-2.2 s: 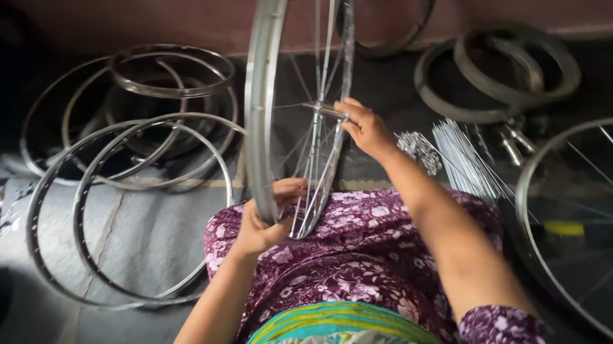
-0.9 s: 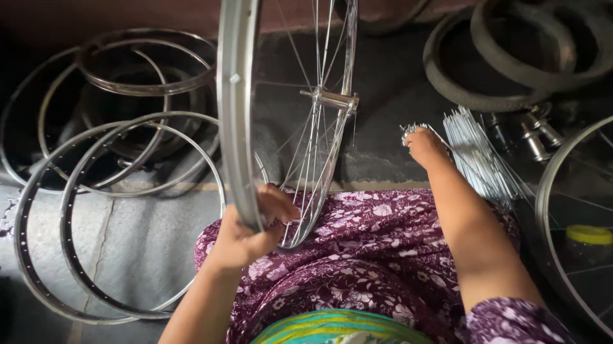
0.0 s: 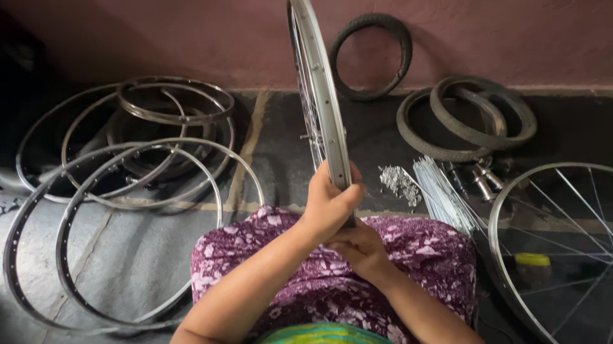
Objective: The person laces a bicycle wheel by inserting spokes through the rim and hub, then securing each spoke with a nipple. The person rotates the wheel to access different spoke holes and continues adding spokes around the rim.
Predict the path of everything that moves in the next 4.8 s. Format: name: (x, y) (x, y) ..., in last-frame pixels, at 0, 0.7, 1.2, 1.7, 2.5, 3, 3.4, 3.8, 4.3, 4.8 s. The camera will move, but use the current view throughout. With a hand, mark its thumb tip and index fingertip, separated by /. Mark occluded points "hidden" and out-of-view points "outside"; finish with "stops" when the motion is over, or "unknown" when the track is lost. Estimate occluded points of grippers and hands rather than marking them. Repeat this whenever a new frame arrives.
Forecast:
partly laced silver bicycle wheel: (321, 124) (343, 131) (332, 134) (318, 132) (323, 129) (320, 130) (311, 132) stops
small metal spoke nipple: hidden hidden hidden hidden hidden hidden (384, 194) (351, 178) stops
left hand: (359, 186)/(354, 177) (384, 182)/(380, 180) (360, 185)/(364, 181) (353, 182)/(355, 182) (353, 183)/(354, 181) (349, 182)/(351, 180) (348, 186)/(349, 183) (347, 181)/(351, 176) (350, 179)/(354, 173) (344, 174)/(351, 172)
right hand: (331, 247)/(326, 242) (354, 247)/(349, 247) (345, 265)/(341, 262) (352, 247)/(346, 250) (343, 248)/(339, 250) (345, 253)/(339, 253) (387, 201)/(387, 193) (356, 183)/(353, 176) (352, 181)/(354, 177) (347, 188)/(344, 179)

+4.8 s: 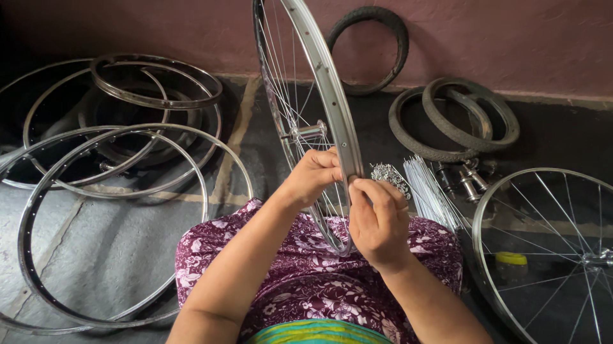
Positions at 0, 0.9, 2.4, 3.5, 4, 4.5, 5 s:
left hand: (345, 173)/(352, 172) (346, 176)/(362, 163) (352, 174)/(367, 173) (345, 180)/(346, 180) (346, 181)/(353, 178) stops
right hand: (352, 189)/(351, 181) (351, 170)/(359, 145) (365, 186)/(361, 176) (357, 186)/(355, 181) (355, 185)/(356, 179) (354, 183)/(355, 175) (352, 191)/(354, 181)

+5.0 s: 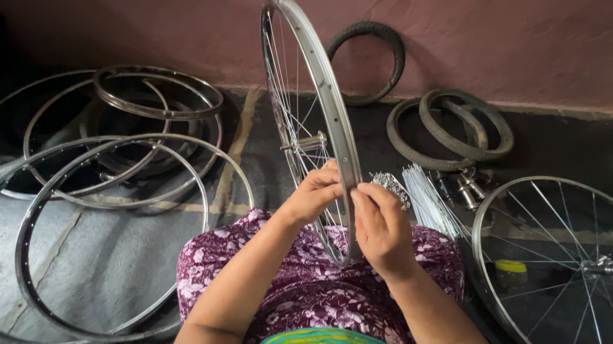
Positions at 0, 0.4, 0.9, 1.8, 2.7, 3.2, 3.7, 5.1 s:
small metal spoke nipple: hidden (352, 188) (356, 200) hidden hidden hidden hidden hidden
right hand: (354, 198)/(356, 188) (357, 197)/(356, 186) (354, 202)/(363, 199) (351, 191)/(357, 186) (355, 198)/(354, 194) (367, 198)/(356, 187) (362, 202)/(356, 194) (362, 197)/(355, 189)

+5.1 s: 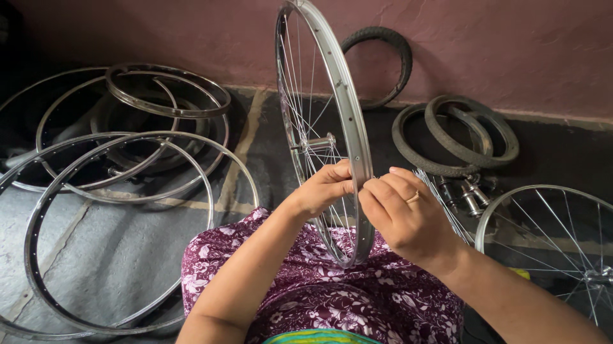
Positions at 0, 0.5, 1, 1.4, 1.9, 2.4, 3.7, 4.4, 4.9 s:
partly laced silver bicycle wheel: (323, 138) (321, 139) (323, 137) (324, 138) (321, 137) (322, 139) (328, 140) (328, 140) (336, 139)
left hand: (358, 186)/(370, 181) (351, 192)/(365, 182) (357, 191)/(367, 186) (359, 186)/(367, 194) (355, 189)/(365, 190) (351, 193)/(364, 190) (357, 201)/(367, 204) (349, 197)/(361, 200) (361, 194)/(367, 197)
right hand: (371, 198)/(365, 189) (369, 204)/(362, 193) (376, 230)/(378, 218) (375, 228)/(374, 217) (337, 154)/(337, 141) (339, 139)/(337, 133) (348, 139)/(342, 136) (350, 142)/(344, 140) (352, 142)/(347, 140)

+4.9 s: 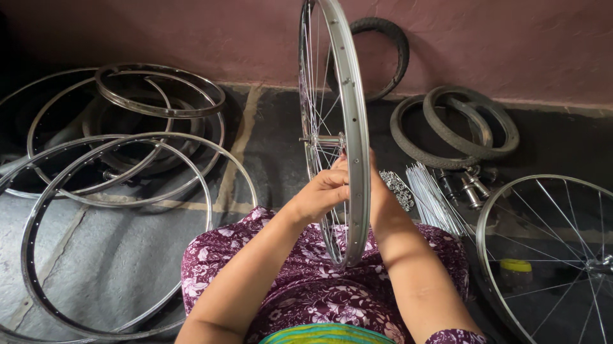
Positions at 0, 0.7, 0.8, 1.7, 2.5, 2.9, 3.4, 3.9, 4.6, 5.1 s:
partly laced silver bicycle wheel: (332, 136) (330, 131) (332, 129) (347, 123) (341, 126) (337, 122) stops
left hand: (359, 192)/(366, 195) (354, 189)/(361, 191) (354, 189)/(363, 186) (377, 182)/(368, 186) (389, 204)/(371, 198) (384, 182)/(385, 181) (381, 179)/(385, 182) (386, 184)/(389, 184) stops
right hand: (350, 137)/(344, 136) (356, 202)/(355, 188) (361, 200)/(360, 187) (392, 188)/(394, 180) (399, 187)/(402, 181) (394, 181)/(397, 171) (397, 180)/(398, 169) (398, 179)/(401, 171) (396, 183)/(397, 175) (395, 182)/(394, 175)

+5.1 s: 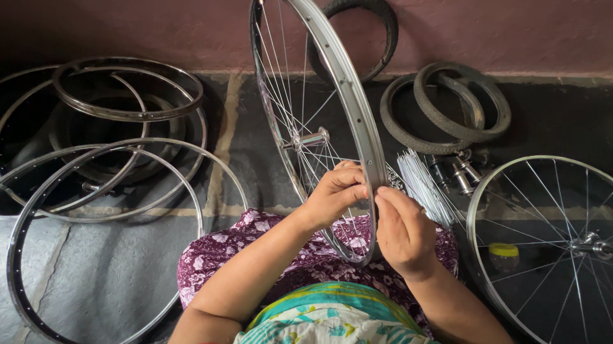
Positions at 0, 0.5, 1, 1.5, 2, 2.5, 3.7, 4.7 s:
partly laced silver bicycle wheel: (316, 134) (317, 134) (318, 135) (318, 135) (320, 133) (322, 132) (329, 136) (335, 135)
left hand: (370, 193)/(373, 193) (365, 197)/(371, 189) (368, 198)/(381, 189) (371, 198)/(387, 195) (369, 189)/(387, 179) (369, 188)/(381, 191) (370, 206)/(375, 206) (373, 204)/(386, 203)
right hand: (381, 197)/(380, 192) (380, 201)/(377, 196) (395, 215)/(407, 190) (382, 211)/(390, 189) (396, 191)/(400, 171) (332, 122)/(327, 118) (341, 133)/(342, 142) (344, 139)/(342, 140)

